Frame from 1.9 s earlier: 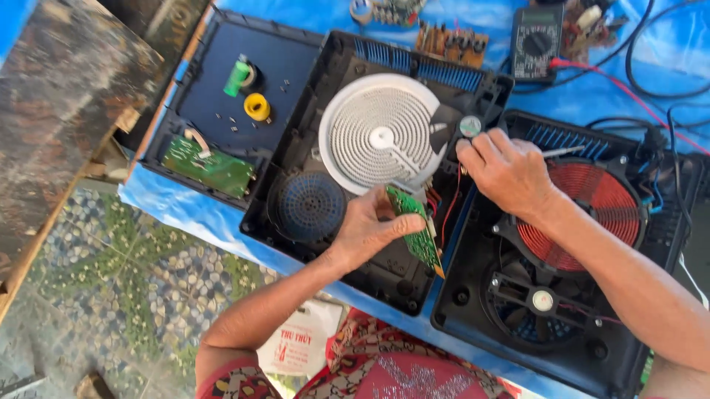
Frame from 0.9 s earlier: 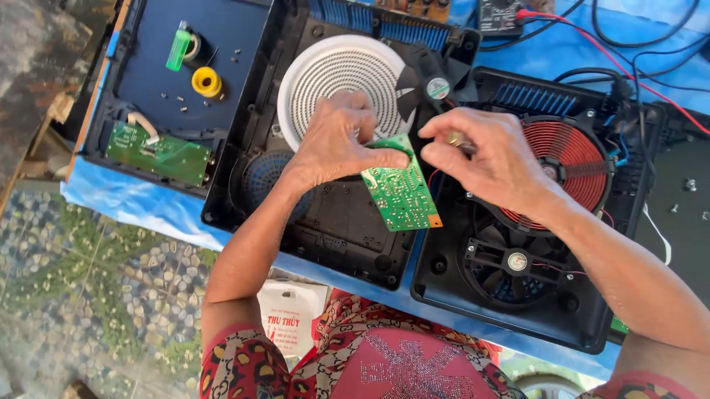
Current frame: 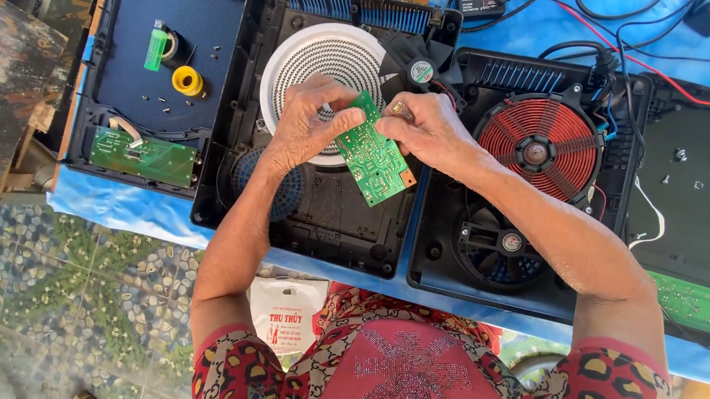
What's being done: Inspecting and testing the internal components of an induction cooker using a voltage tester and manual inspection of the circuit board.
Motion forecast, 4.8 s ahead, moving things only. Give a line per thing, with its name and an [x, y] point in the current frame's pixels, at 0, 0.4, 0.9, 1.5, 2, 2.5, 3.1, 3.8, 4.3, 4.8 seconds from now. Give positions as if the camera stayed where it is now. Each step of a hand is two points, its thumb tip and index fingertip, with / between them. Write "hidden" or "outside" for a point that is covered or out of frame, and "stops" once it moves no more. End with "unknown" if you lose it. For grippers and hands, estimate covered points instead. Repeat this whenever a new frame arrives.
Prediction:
green circuit board with orange corner: [372, 152] [366, 158] [362, 156] [387, 143] [386, 141] [387, 146] [379, 149] [383, 133] [383, 137] [378, 140]
voltage tester screwdriver: [402, 111] [397, 121] [478, 185] [425, 142] [424, 124] [508, 141] [503, 156] [504, 109] [506, 118] [502, 133]
left hand: [368, 112]/[362, 109] [364, 117]/[346, 113] [364, 119]/[335, 119] [368, 136]/[351, 87] [385, 169]/[381, 105] [383, 183]/[380, 107] [371, 171]/[373, 111] [390, 159]/[367, 103] [389, 156]/[372, 109] [382, 179]/[366, 101]
right hand: [380, 126]/[387, 135] [374, 128]/[380, 125] [363, 209]/[379, 138] [407, 191]/[410, 125] [417, 178]/[409, 118] [414, 187]/[410, 121] [407, 187]/[409, 138] [420, 163]/[406, 115] [417, 172]/[412, 122] [414, 183]/[417, 133]

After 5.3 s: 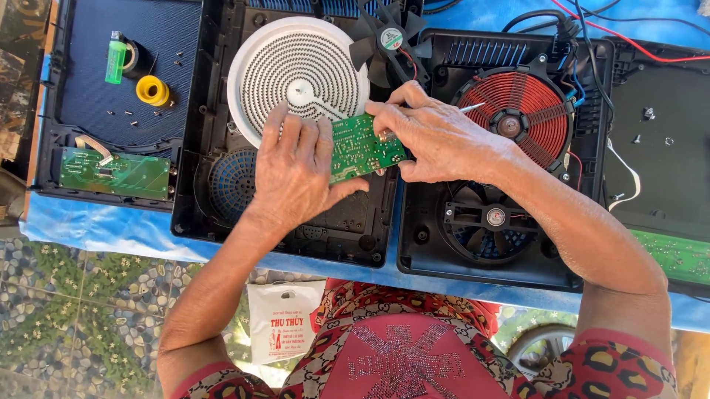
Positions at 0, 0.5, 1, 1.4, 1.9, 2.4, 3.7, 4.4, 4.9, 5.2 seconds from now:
green circuit board with orange corner: [359, 147] [354, 169] [359, 142] [363, 158] [362, 142] [351, 154] [356, 138] [366, 136] [363, 134] [366, 129]
voltage tester screwdriver: [461, 110] [449, 113] [479, 123] [475, 125] [482, 134] [473, 143] [481, 140] [488, 152] stops
black cooling fan with green sticker: [390, 39] [390, 39] [390, 39] [390, 39] [390, 39] [390, 39] [390, 39] [393, 23] [295, 76] [277, 122]
left hand: [373, 192]/[322, 123] [372, 194]/[323, 163] [366, 171]/[337, 111] [374, 187]/[337, 138] [370, 174]/[350, 104] [357, 190]/[346, 104] [363, 62]/[387, 18] [382, 52]/[387, 13] [297, 81]/[279, 59] [283, 133]/[262, 114]
right hand: [404, 166]/[382, 126] [396, 168]/[375, 150] [399, 173]/[396, 135] [404, 179]/[399, 147] [396, 187]/[402, 136] [377, 204]/[384, 134] [382, 179]/[400, 126] [386, 184]/[410, 142] [385, 175]/[409, 139] [394, 170]/[412, 140]

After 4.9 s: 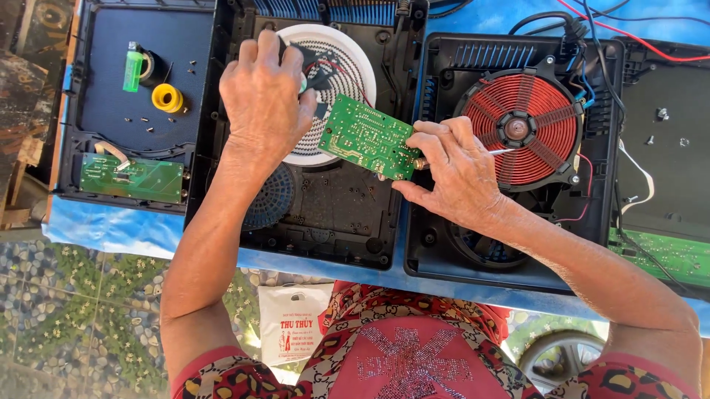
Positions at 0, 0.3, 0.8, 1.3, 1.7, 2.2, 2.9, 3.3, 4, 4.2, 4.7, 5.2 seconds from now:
green circuit board with orange corner: [369, 137] [372, 133] [368, 138] [370, 139] [370, 139] [370, 139] [369, 141] [366, 149] [355, 157] [352, 159] [355, 157] [364, 178]
voltage tester screwdriver: [490, 153] [490, 156] [484, 154] [481, 149] [480, 149] [485, 150] [490, 145] [488, 134] [480, 140] [478, 145] [474, 133] [470, 126]
black cooling fan with green sticker: [302, 83] [284, 128] [284, 167] [273, 158] [293, 176] [319, 188] [353, 189] [352, 199] [351, 202] [350, 203] [356, 234] [356, 234]
left hand: [304, 87]/[287, 66] [291, 137]/[271, 119] [296, 175]/[274, 158] [289, 165]/[286, 158] [320, 181]/[290, 174] [337, 194]/[310, 185] [372, 217]/[355, 199] [375, 228]/[359, 208] [332, 199]/[303, 188] [335, 201]/[285, 163] [330, 188]/[318, 136] [358, 220]/[331, 153]
right hand: [391, 178]/[414, 143] [400, 173]/[417, 143] [399, 174]/[416, 153] [403, 174]/[415, 150] [403, 173]/[416, 151] [404, 175]/[416, 149] [402, 174]/[414, 144] [400, 179]/[402, 141] [392, 189]/[389, 145] [393, 190]/[387, 149] [399, 184]/[387, 137] [407, 188]/[388, 147]

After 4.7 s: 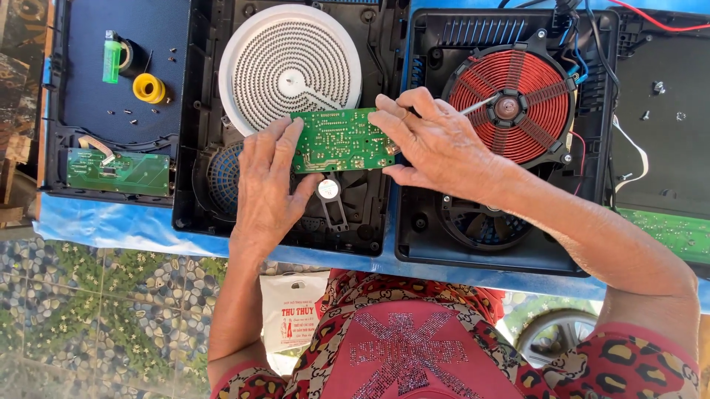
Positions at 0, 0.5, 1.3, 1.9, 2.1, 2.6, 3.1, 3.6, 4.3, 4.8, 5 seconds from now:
green circuit board with orange corner: [342, 141] [352, 163] [349, 175] [346, 174] [346, 174] [340, 183] [338, 182] [338, 164] [341, 147] stops
voltage tester screwdriver: [463, 112] [458, 105] [447, 114] [447, 113] [447, 114] [443, 129] [434, 135] [455, 122] [458, 115] [452, 111] [449, 112]
left hand: [318, 174]/[302, 120] [348, 205]/[316, 137] [351, 213]/[313, 165] [346, 209]/[303, 161] [346, 211]/[305, 166] [344, 213]/[297, 167] [329, 211]/[296, 169] [318, 201]/[290, 137] [318, 175]/[328, 102] [320, 181]/[327, 111] [312, 183]/[321, 117]
right hand: [389, 168]/[373, 120] [396, 171]/[376, 130] [384, 188]/[362, 136] [380, 189]/[360, 133] [379, 189]/[358, 133] [380, 197]/[345, 144] [376, 196]/[346, 142] [376, 175]/[362, 122] [375, 161]/[379, 134] [370, 170]/[374, 125] [367, 167]/[370, 125]

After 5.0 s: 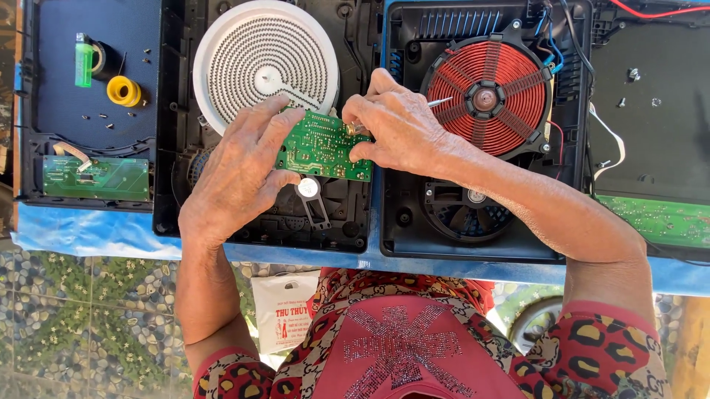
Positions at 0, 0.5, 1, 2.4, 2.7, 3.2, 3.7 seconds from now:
green circuit board with orange corner: [323, 144] [322, 148] [324, 150] [319, 141] [315, 154] [311, 170] [305, 173]
voltage tester screwdriver: [429, 104] [432, 102] [422, 87] [434, 110] [456, 114] [539, 110] outside
left hand: [294, 181]/[299, 113] [293, 186]/[290, 125] [302, 190]/[288, 135] [299, 171]/[304, 113] [305, 179]/[295, 113] [312, 193]/[264, 128] [258, 172]/[255, 173]
right hand: [350, 162]/[352, 119] [352, 134]/[346, 121] [361, 123]/[335, 125] [353, 175]/[348, 123] [361, 166]/[354, 111] [514, 112]/[507, 97] outside

